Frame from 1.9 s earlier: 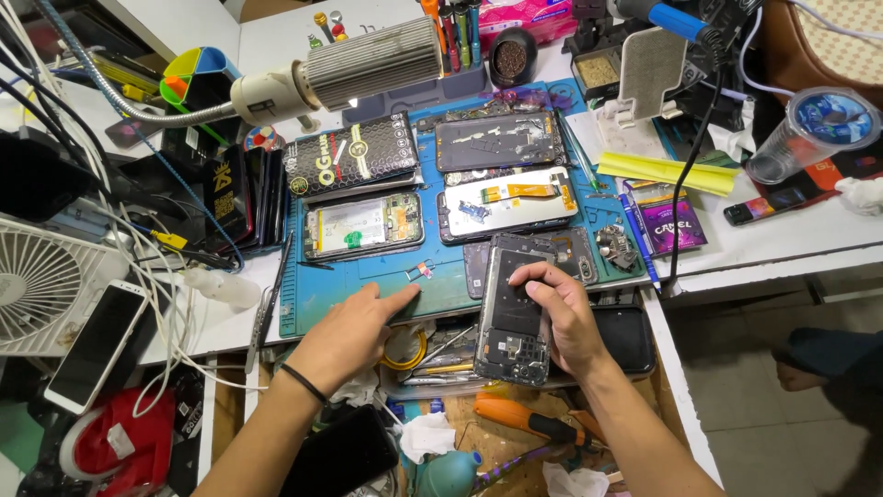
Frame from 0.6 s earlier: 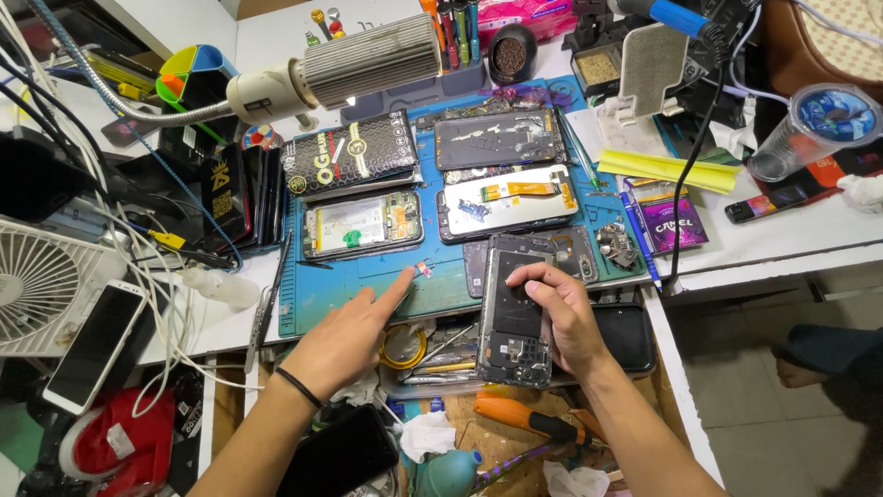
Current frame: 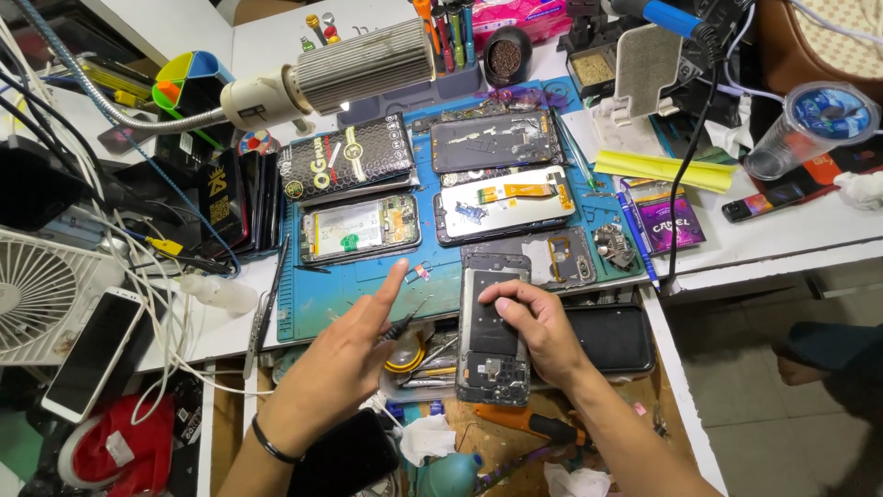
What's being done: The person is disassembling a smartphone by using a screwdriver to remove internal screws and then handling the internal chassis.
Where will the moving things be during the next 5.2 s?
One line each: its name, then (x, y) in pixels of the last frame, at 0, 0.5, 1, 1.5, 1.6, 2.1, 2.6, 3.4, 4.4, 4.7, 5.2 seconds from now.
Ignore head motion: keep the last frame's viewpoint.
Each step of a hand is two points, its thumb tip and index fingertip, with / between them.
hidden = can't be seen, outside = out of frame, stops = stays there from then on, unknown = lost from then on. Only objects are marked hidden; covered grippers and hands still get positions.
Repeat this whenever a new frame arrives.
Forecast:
black opened smartphone chassis: (494, 329) (491, 335) (487, 343) (491, 347) (490, 346) (492, 348) (492, 349) (494, 351) (480, 350) (474, 351) (473, 352)
black precision screwdriver: (390, 331) (439, 335) (375, 291) (431, 318) (433, 320) (439, 328) (441, 331) (420, 327) (438, 308) (376, 311) (400, 304)
left hand: (394, 347)/(401, 261) (440, 349)/(450, 261) (387, 299)/(351, 261) (447, 331)/(396, 304) (447, 332)/(395, 307) (452, 339)/(409, 318) (453, 340)/(413, 319) (436, 336)/(392, 310) (463, 313)/(431, 291) (389, 318)/(340, 298) (411, 314)/(375, 293)
right hand: (497, 304)/(483, 304) (485, 307)/(487, 317) (485, 312)/(477, 316) (504, 298)/(491, 323) (503, 298)/(491, 323) (501, 301)/(488, 326) (500, 300)/(489, 327) (513, 296)/(483, 327) (478, 331)/(476, 269) (481, 331)/(480, 276) (479, 333)/(480, 277)

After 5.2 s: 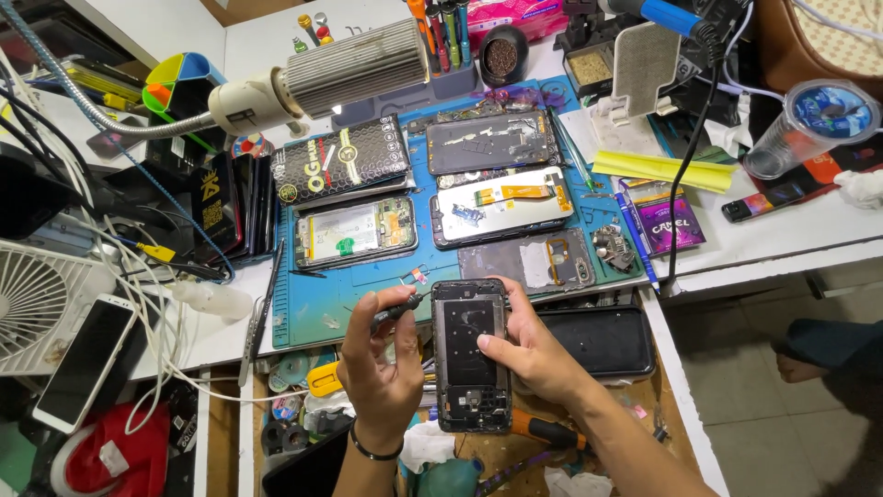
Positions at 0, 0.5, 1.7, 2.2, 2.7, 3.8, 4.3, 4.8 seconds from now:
black precision screwdriver: (396, 311) (413, 302) (411, 276) (406, 270) (407, 278) (385, 281) (372, 305) (362, 313)
left hand: (408, 320)/(370, 300) (433, 319)/(423, 288) (453, 293)/(411, 244) (427, 279)/(420, 248) (418, 291)/(413, 262) (399, 288)/(371, 258) (379, 311)/(350, 288) (363, 312)/(328, 289)
right hand: (478, 338)/(478, 280) (479, 339)/(475, 285) (469, 343)/(460, 333) (468, 345)/(463, 332) (469, 344)/(465, 333) (470, 345)/(466, 331) (470, 345)/(467, 332) (468, 335)/(461, 327)

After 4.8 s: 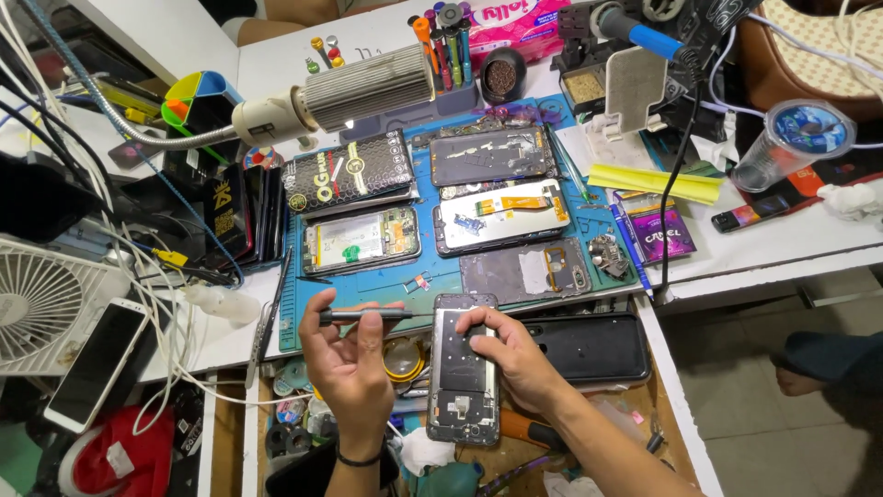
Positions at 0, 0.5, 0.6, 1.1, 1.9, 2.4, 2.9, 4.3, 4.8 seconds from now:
black precision screwdriver: (368, 316) (415, 318) (417, 317) (455, 355) (454, 353) (430, 332) (439, 321) (454, 292) (456, 287)
left hand: (370, 315)/(337, 293) (417, 316)/(390, 282) (418, 317)/(391, 282) (455, 377)/(436, 373) (453, 378)/(444, 367) (438, 343)/(412, 327) (441, 334)/(426, 313) (458, 306)/(446, 271) (495, 293)/(460, 256)
right hand: (468, 341)/(462, 333) (474, 327)/(472, 340) (476, 327)/(474, 341) (482, 317)/(489, 340) (484, 316)/(485, 336) (482, 346)/(470, 349) (477, 355)/(466, 365) (471, 344)/(471, 351) (464, 345)/(471, 353)

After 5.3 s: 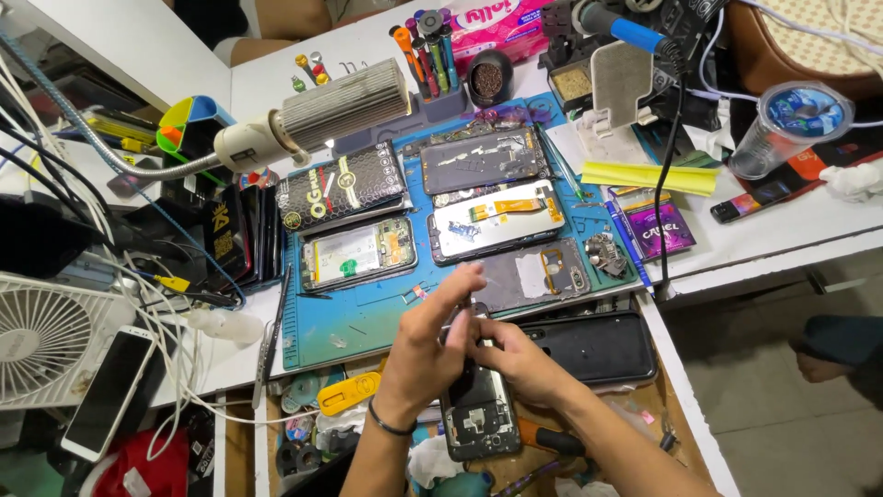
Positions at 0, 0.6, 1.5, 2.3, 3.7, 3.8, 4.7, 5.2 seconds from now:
black opened smartphone chassis: (476, 385) (478, 388) (476, 385) (776, 292) (481, 368) (480, 370) stops
black precision screwdriver: (464, 306) (449, 296) (468, 320) (356, 319) (410, 333) (420, 336) (431, 356) (430, 358)
left hand: (465, 317)/(482, 281) (477, 292)/(447, 261) (472, 309)/(489, 279) (357, 319)/(327, 302) (413, 338)/(372, 315) (424, 345)/(385, 320) (437, 369)/(407, 364) (436, 370)/(406, 363)
right hand: (461, 345)/(454, 347) (472, 350)/(470, 351) (467, 348)/(470, 349) (876, 301)/(785, 203) (487, 320)/(479, 338) (488, 321)/(476, 338) (490, 322)/(483, 346) (489, 323)/(482, 349)

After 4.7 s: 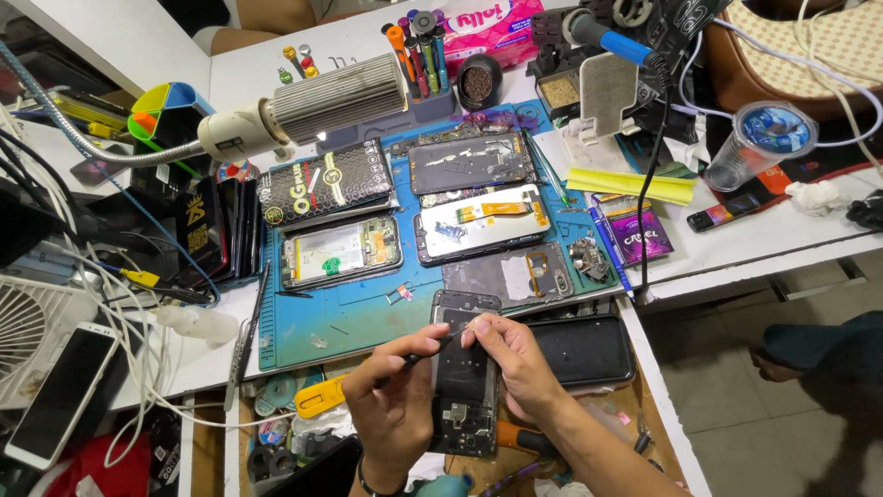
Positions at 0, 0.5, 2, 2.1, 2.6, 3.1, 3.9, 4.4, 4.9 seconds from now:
black opened smartphone chassis: (465, 373) (464, 375) (459, 385) (460, 384) (462, 389) (460, 402) stops
black precision screwdriver: (419, 353) (419, 356) (393, 355) (392, 344) (426, 333) (425, 324) (444, 311) (437, 307) (445, 319)
left hand: (425, 367)/(396, 361) (424, 368)/(395, 360) (408, 363)/(378, 342) (407, 355)/(377, 331) (436, 342)/(430, 316) (459, 329)/(424, 283) (487, 326)/(455, 276) (445, 306)/(441, 278) (442, 337)/(455, 304)
right hand: (476, 321)/(468, 346) (475, 323)/(467, 349) (482, 324)/(452, 360) (470, 344)/(450, 366) (451, 358)/(441, 372) (447, 371)/(433, 331) (441, 354)/(452, 306) (443, 364)/(438, 309) (445, 360)/(434, 303)

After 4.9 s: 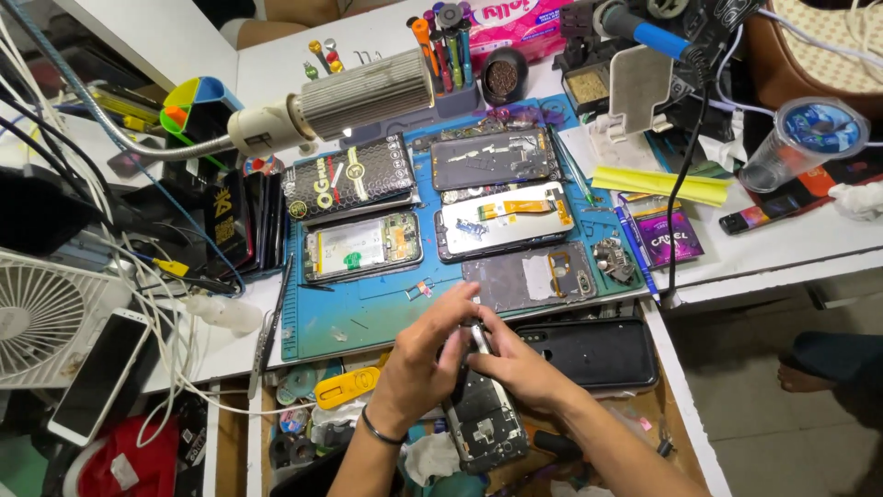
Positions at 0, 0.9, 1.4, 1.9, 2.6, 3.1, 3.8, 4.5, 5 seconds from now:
black opened smartphone chassis: (479, 396) (479, 398) (499, 372) (513, 339) (506, 348) (511, 336) (568, 286) (516, 329) (520, 329)
black precision screwdriver: (466, 318) (458, 311) (343, 307) (334, 312) stops
left hand: (462, 335)/(477, 303) (472, 308)/(470, 280) (336, 321)/(336, 263) (432, 365)/(442, 343) (482, 356)/(489, 337) (429, 315)/(431, 280) (395, 402)/(394, 369) (492, 332)/(485, 304) (490, 332)/(492, 304)
right hand: (464, 357)/(455, 300) (475, 356)/(464, 311) (498, 340)/(488, 275) (523, 312)/(536, 240) (502, 342)/(472, 316) (509, 322)/(479, 302) (562, 284)/(554, 254) (503, 325)/(501, 297) (504, 326)/(502, 297)

